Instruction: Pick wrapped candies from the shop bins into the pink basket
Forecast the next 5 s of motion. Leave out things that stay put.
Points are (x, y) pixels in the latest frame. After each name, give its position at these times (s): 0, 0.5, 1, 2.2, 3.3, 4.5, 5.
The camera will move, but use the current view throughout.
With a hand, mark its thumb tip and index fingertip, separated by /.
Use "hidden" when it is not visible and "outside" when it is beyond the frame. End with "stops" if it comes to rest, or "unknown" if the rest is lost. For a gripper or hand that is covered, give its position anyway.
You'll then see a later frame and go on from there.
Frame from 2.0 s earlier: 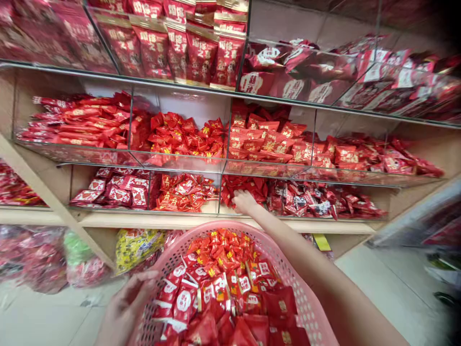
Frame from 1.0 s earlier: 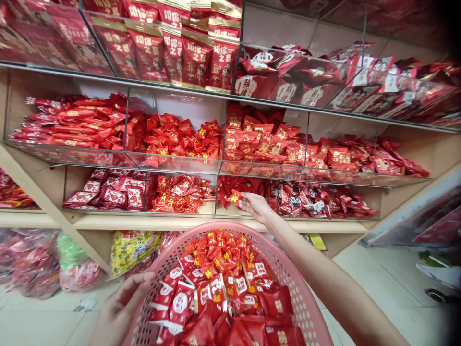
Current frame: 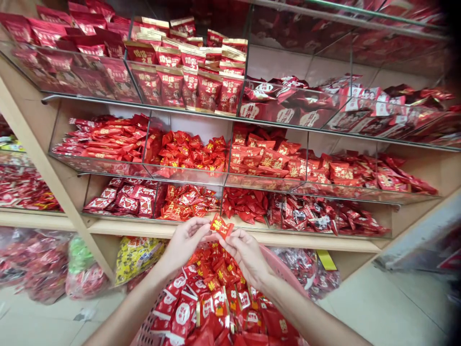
small red and yellow candy: (220, 227) (202, 233) hidden hidden hidden hidden hidden
red candy packet with gold emblem: hidden hidden hidden (249, 215) (235, 284) (276, 342) hidden
left hand: (210, 226)/(212, 224) (199, 227)/(198, 233) (161, 203)/(163, 205) (119, 261)/(121, 247) (224, 288)/(227, 286) (164, 284)/(165, 262) (157, 294)/(156, 270)
right hand: (226, 237)/(234, 241) (217, 264)/(219, 263) (246, 250)/(245, 253) (252, 210)/(251, 212) (249, 274)/(245, 277) (280, 345)/(267, 331) unknown

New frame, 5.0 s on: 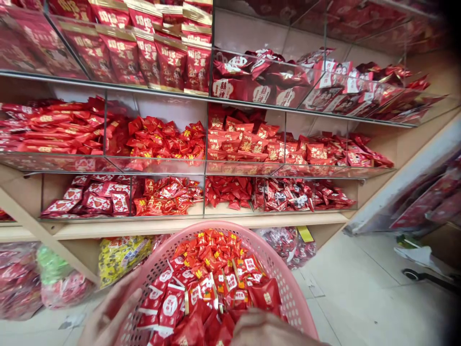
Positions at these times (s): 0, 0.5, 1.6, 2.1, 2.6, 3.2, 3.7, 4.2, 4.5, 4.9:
red candy packet with gold emblem: hidden hidden hidden hidden hidden hidden (240, 198) (234, 242) (231, 252) (225, 257)

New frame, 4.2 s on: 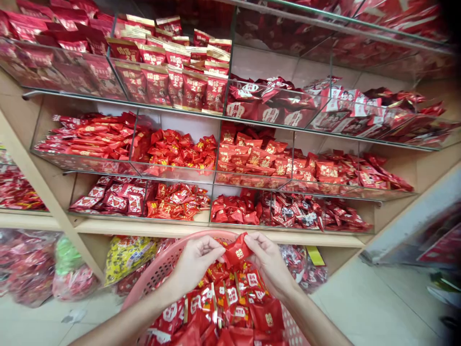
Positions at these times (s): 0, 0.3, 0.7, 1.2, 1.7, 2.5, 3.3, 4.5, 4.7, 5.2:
red candy packet with gold emblem: (237, 252) (233, 261) (227, 266) (224, 294) (232, 317) outside outside stops
red candy packet with gold emblem: hidden hidden hidden hidden hidden hidden hidden (210, 286) (210, 286) (202, 301)
left hand: (226, 249)/(223, 257) (220, 253)/(216, 260) (213, 260)/(209, 266) (217, 276)/(217, 285) (217, 298)/(218, 299) unknown
right hand: (248, 239)/(245, 242) (250, 249)/(244, 251) (249, 275)/(236, 256) (239, 299)/(254, 324) (250, 316)/(256, 329) outside (234, 218)/(236, 209) (225, 272)/(231, 277) (226, 270)/(230, 276) (231, 305)/(215, 293)

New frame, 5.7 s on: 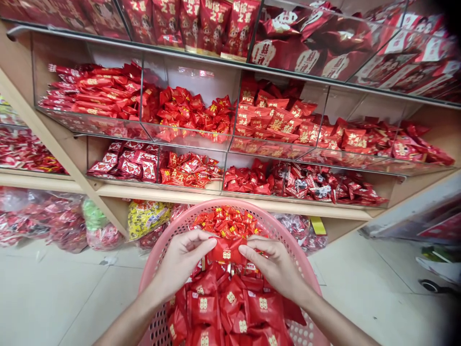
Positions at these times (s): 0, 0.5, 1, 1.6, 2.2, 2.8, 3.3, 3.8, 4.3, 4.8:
red candy packet with gold emblem: (227, 253) (234, 266) hidden hidden hidden hidden hidden hidden hidden hidden
red candy packet with gold emblem: hidden hidden hidden hidden hidden (232, 219) (217, 246) (216, 251) (207, 277) hidden
left hand: (216, 242)/(217, 244) (204, 244)/(208, 237) (154, 235)/(158, 229) (147, 244)/(147, 238) (155, 242)/(155, 235) (196, 224)/(200, 216) (210, 239)/(205, 241) (203, 245)/(196, 252) (194, 265)/(186, 277) (152, 261)/(157, 254)
right hand: (243, 249)/(252, 266) (250, 261)/(262, 282) (256, 255)/(268, 271) (262, 191)/(256, 183) (261, 186)/(257, 180) (237, 212)/(231, 210) (221, 241)/(217, 241) (227, 241)/(224, 254) (225, 270)/(227, 278) (220, 342)/(251, 341)

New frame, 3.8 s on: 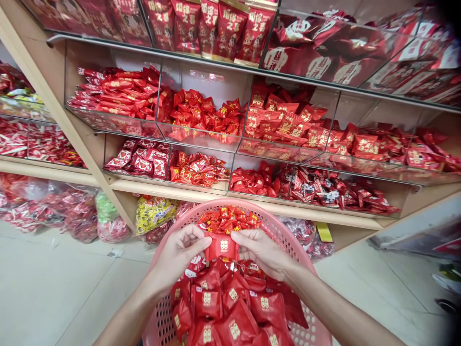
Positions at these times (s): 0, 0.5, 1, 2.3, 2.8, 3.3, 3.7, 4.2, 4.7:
red candy packet with gold emblem: (223, 246) (213, 270) hidden hidden hidden hidden hidden hidden hidden
red candy packet with gold emblem: hidden hidden hidden (244, 177) (231, 212) (230, 234) (254, 260) (285, 267) (284, 272)
left hand: (210, 239)/(203, 246) (201, 257)/(193, 268) (163, 251)/(166, 246) (156, 250)/(158, 244) (206, 237)/(209, 239) (225, 254)/(225, 270) (245, 274)/(240, 296) (212, 254)/(216, 256) (183, 250)/(188, 242)
right hand: (233, 237)/(229, 249) (230, 263)/(232, 272) (224, 330)/(253, 333) (250, 171)/(248, 176) (246, 207)/(249, 211) (248, 229)/(251, 235) (268, 247)/(268, 253) (301, 264)/(304, 271) (302, 259)/(311, 268)

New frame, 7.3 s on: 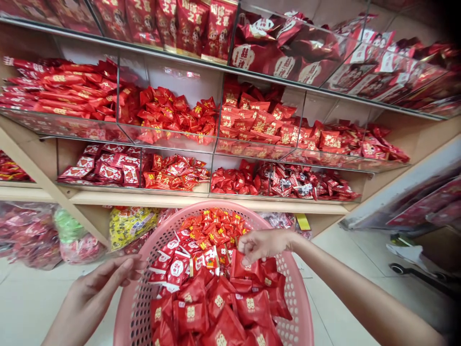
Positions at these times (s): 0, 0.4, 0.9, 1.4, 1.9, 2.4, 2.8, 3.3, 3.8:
red candy packet with gold emblem: (245, 266) (248, 277) hidden hidden hidden hidden hidden hidden hidden
red candy packet with gold emblem: hidden hidden hidden (227, 177) (197, 233) (198, 240) (199, 240) (194, 238) (195, 257)
right hand: (245, 270)/(248, 258) (244, 275)/(249, 272) (220, 182)/(216, 179) (231, 171)/(230, 175) (207, 220)/(209, 228) (211, 220)/(218, 232) (202, 245)/(215, 251) (198, 254)/(196, 250) (208, 262)/(215, 274)

